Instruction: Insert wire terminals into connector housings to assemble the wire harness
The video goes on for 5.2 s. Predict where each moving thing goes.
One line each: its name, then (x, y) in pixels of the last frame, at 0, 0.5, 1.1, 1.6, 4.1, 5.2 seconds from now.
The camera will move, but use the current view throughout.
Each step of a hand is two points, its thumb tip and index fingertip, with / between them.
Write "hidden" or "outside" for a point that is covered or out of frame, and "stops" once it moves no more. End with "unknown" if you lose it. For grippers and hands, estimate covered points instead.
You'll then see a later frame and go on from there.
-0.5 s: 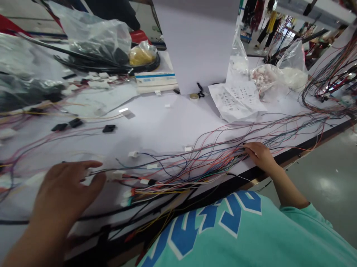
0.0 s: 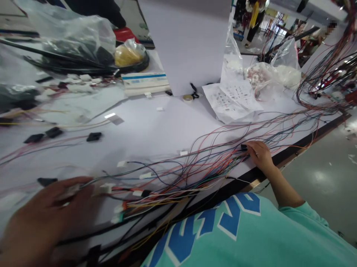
multicolored wire harness with connectors: (195, 172) (193, 172) (194, 177) (176, 178) (184, 174) (176, 177)
small white connector housing: (184, 153) (184, 153) (184, 153) (175, 135) (167, 123) (167, 123)
right hand: (248, 147)/(242, 146) (247, 147)/(242, 146) (235, 141)/(231, 141) (180, 137)/(177, 136) (156, 150)/(147, 150) (157, 143)/(147, 142)

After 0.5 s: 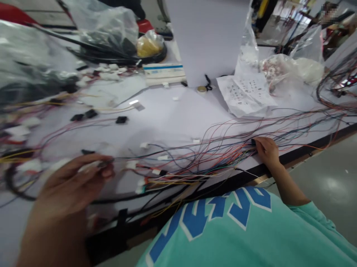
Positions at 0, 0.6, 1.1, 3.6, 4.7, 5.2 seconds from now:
multicolored wire harness with connectors: (204, 159) (204, 164) (189, 163) (194, 161) (188, 163) (190, 165)
small white connector housing: (196, 140) (196, 140) (188, 124) (182, 112) stops
left hand: (103, 163)/(104, 162) (86, 179)/(84, 167) (88, 174)/(91, 164) (152, 177)/(154, 174) (148, 179)/(149, 175) (146, 187)/(150, 179)
right hand: (256, 142)/(251, 141) (245, 135)/(240, 135) (192, 127)/(190, 126) (171, 137)/(162, 136) (172, 130)/(164, 129) (160, 165)/(162, 164)

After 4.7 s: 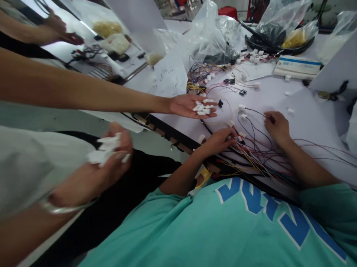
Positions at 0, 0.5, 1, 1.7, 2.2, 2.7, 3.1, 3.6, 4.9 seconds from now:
multicolored wire harness with connectors: (259, 152) (262, 156) (267, 159) (269, 171) (266, 169) (268, 171) (268, 172) (269, 175) (274, 170)
left hand: (235, 141)/(236, 139) (233, 145)/(236, 142) (230, 147)/(235, 149) (248, 187)/(245, 188) (244, 167)/(249, 173) (243, 169)/(248, 174) (243, 170)/(249, 175) (243, 170)/(247, 177) (242, 161)/(244, 166)
right hand: (267, 121)/(262, 116) (244, 138)/(243, 138) (249, 132)/(248, 129) (239, 137)/(237, 132) (250, 132)/(245, 130) (264, 144)/(262, 141) (273, 146)/(267, 145) (259, 152)/(257, 153) (282, 145)/(288, 145)

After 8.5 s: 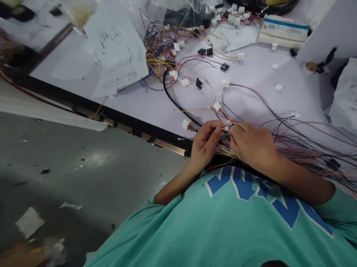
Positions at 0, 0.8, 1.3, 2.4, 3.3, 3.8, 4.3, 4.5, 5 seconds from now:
multicolored wire harness with connectors: (257, 148) (258, 147) (262, 153) (259, 148) stops
left hand: (220, 130)/(224, 127) (222, 132)/(224, 131) (224, 129)/(225, 129) (226, 133)/(225, 131) (228, 132)/(226, 132) (227, 131)/(225, 131) (228, 133)/(227, 132) (229, 133)/(227, 133) (226, 124)/(226, 122)
right hand: (234, 135)/(229, 137) (261, 130)/(256, 129) (258, 137)/(258, 140) (243, 133)/(240, 138) (235, 133)/(232, 140) (235, 133)/(230, 136) (235, 135)/(231, 141) (234, 135)/(230, 140) (237, 130)/(231, 132)

